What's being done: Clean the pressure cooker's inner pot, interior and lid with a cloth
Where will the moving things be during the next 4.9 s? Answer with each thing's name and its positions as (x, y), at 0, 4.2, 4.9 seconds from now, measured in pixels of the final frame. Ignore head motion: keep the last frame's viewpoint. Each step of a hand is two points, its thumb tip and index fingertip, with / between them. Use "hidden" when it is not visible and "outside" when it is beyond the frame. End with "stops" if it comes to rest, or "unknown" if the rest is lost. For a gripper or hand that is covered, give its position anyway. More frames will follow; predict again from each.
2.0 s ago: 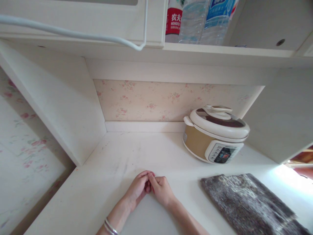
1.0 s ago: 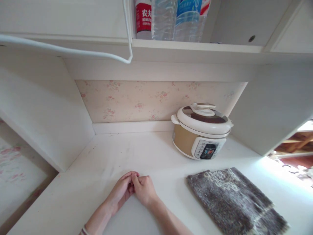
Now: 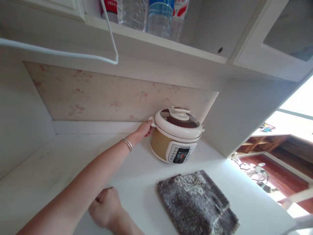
gold and white pressure cooker body: (174, 144) (52, 164) (52, 164)
gray patterned cloth: (197, 202) outside (15, 233)
right hand: (87, 201)/(87, 212) (69, 218)/(67, 211) (127, 181)/(124, 182)

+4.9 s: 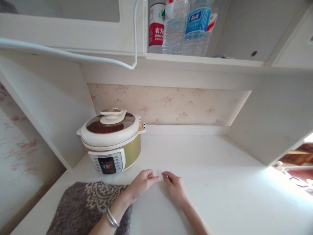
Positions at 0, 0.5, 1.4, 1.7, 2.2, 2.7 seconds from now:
left hand: (160, 179)/(150, 182) (157, 178)/(148, 181) (156, 174)/(147, 178) (153, 172)/(145, 176) stops
right hand: (164, 175)/(160, 176) (163, 176)/(159, 178) (163, 177)/(159, 179) (168, 169)/(167, 166) (109, 109)/(113, 106) (94, 116)/(102, 113)

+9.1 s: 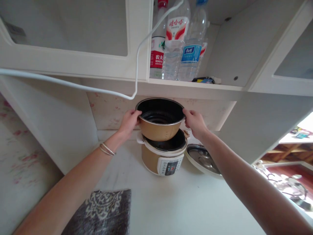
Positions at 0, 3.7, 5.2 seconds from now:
black and gold inner pot: (160, 119) (110, 165) (113, 165)
left hand: (141, 112)/(139, 114) (86, 165)/(89, 166) (87, 163)/(90, 160)

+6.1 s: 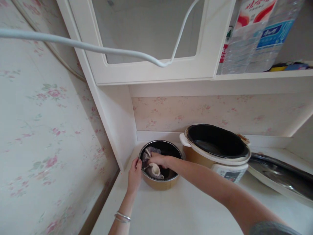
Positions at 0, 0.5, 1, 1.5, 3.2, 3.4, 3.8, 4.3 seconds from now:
black and gold inner pot: (161, 165) (161, 165) (160, 165) (155, 166) (164, 163) (162, 163) (166, 158) (163, 158)
gray patterned cloth: (154, 164) (158, 160) (164, 161) (175, 163) hidden (183, 174) stops
left hand: (140, 160)/(140, 157) (139, 160)/(140, 157) (140, 160)/(139, 157) (140, 160)/(140, 157) (157, 184)/(158, 173) (151, 174)/(151, 169) (170, 180)/(170, 170) (149, 164)/(149, 161)
right hand: (147, 166)/(145, 163) (158, 161)/(159, 165) unknown

